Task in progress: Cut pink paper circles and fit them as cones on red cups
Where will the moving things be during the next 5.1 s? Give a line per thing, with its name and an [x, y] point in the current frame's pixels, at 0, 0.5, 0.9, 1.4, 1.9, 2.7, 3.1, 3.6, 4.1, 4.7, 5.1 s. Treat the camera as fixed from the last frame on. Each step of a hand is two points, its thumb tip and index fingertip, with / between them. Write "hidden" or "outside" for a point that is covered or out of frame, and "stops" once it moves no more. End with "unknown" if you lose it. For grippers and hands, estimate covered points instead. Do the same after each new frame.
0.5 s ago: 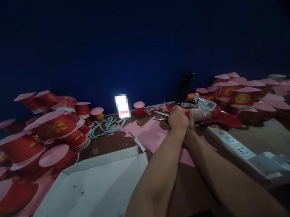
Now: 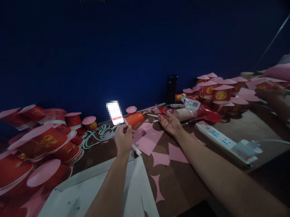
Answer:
red paper cup: [135, 121] [123, 126] [125, 128] [124, 128] [125, 128] [125, 128] [125, 128] [114, 126] [118, 124] [121, 125] [127, 123]
slim white pen: [153, 116] [153, 116] [153, 116] [153, 116] [153, 116] [153, 116] [150, 115] [132, 140] [131, 141] [145, 128] [151, 118]
left hand: [130, 125]/[131, 126] [120, 133]/[120, 132] [123, 135]/[123, 135] [122, 135]/[122, 136] [123, 135]/[123, 136] [124, 136]/[124, 136] [124, 137]/[125, 136] [117, 133]/[117, 135] [120, 132]/[120, 133] [121, 133]/[121, 134] [125, 131]/[126, 131]
right hand: [167, 112]/[163, 114] [137, 138]/[135, 137] [140, 129]/[138, 128] [141, 130]/[139, 128] [130, 154]/[137, 144] [147, 119]/[148, 116] [151, 119]/[153, 115] [135, 144]/[140, 147] [134, 145]/[137, 146] [146, 131]/[149, 133] [150, 122]/[151, 124]

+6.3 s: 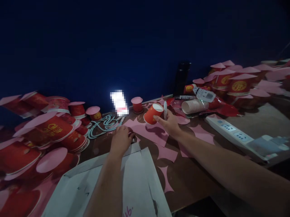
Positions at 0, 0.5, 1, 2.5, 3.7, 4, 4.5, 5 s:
red paper cup: [154, 114] [151, 116] [154, 112] [147, 128] stops
slim white pen: [165, 110] [162, 112] [166, 109] [153, 121] stops
thick white marker: [133, 139] [115, 142] stops
pink paper sheet: [152, 132] [151, 133] [152, 130] [155, 138] stops
left hand: [133, 133]/[131, 133] [140, 134]/[141, 132] [162, 139]/[156, 139] [132, 138]/[135, 139] [132, 138]/[135, 139] [132, 138]/[135, 139] [132, 138]/[135, 140] [145, 129]/[144, 121]
right hand: [154, 116]/[157, 112] [151, 120]/[155, 113] [154, 116]/[159, 113] [148, 133]/[149, 123] [147, 134]/[149, 125] stops

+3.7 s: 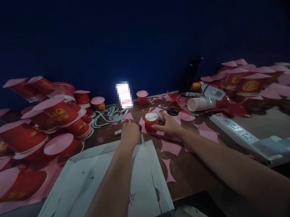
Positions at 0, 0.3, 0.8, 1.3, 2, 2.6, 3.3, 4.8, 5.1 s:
red paper cup: [151, 122] [151, 122] [150, 123] [152, 122] [153, 123] [152, 122] [155, 121] [161, 119] [160, 120]
slim white pen: [159, 116] [159, 116] [158, 116] [158, 115] [160, 114] [158, 114] [161, 111] [168, 110] [167, 111]
left hand: [137, 130]/[139, 131] [137, 130]/[139, 132] [136, 130]/[139, 132] [151, 121]/[150, 113] [153, 123]/[153, 117] [152, 120]/[152, 116] [150, 120]/[151, 113] [138, 131]/[140, 132] [138, 132]/[140, 131]
right hand: [152, 127]/[155, 119] [152, 127]/[154, 119] [152, 127]/[154, 119] [152, 126]/[153, 119] [162, 117]/[160, 117] [160, 119]/[158, 111] [153, 121]/[154, 107] [161, 120]/[159, 109] [161, 121]/[158, 110]

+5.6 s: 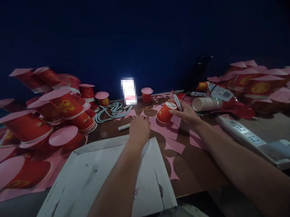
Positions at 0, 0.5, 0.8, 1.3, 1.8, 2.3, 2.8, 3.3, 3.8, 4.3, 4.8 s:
red paper cup: [166, 113] [174, 102] [166, 108] [158, 114] [156, 114] [155, 116] [155, 116] [156, 117] [159, 116] stops
slim white pen: [178, 102] [190, 96] [180, 102] [167, 108] [164, 108] [162, 110] [162, 110] [162, 110] [168, 103] [173, 107] [172, 110]
left hand: [149, 123]/[148, 121] [151, 124]/[150, 121] [161, 129]/[151, 125] [159, 131]/[152, 129] [158, 131]/[149, 126] [157, 130]/[149, 128] [154, 127]/[148, 125] [150, 119]/[157, 113] [155, 117]/[158, 113] [157, 116]/[157, 113] [158, 116]/[158, 113]
right hand: [170, 110]/[169, 100] [177, 100]/[182, 92] [168, 108]/[171, 99] [159, 115]/[161, 103] [157, 115]/[157, 102] [155, 117]/[156, 103] [155, 117]/[155, 105] [155, 117]/[155, 104] [172, 106]/[165, 102] [173, 103]/[174, 102] [173, 102]/[174, 107]

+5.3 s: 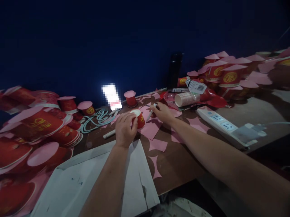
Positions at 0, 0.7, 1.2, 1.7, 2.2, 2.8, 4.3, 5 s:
slim white pen: [151, 113] [150, 113] [150, 112] [150, 111] [150, 110] [150, 109] [144, 106] [135, 108]
left hand: [136, 119]/[137, 116] [136, 119]/[137, 117] [136, 119]/[137, 116] [136, 119]/[137, 117] [131, 124]/[137, 116] [129, 124]/[136, 116] stops
right hand: [150, 106]/[151, 109] [149, 106]/[151, 109] [150, 105]/[151, 109] [150, 104]/[151, 108] [150, 104]/[151, 107] [150, 104]/[151, 107] [141, 103]/[143, 106] unknown

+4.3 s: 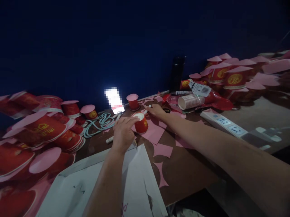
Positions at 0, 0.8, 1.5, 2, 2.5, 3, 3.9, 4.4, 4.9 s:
slim white pen: [147, 110] [138, 111] [129, 113] [126, 116] [148, 101] [144, 133] [143, 136] [149, 136] [154, 132]

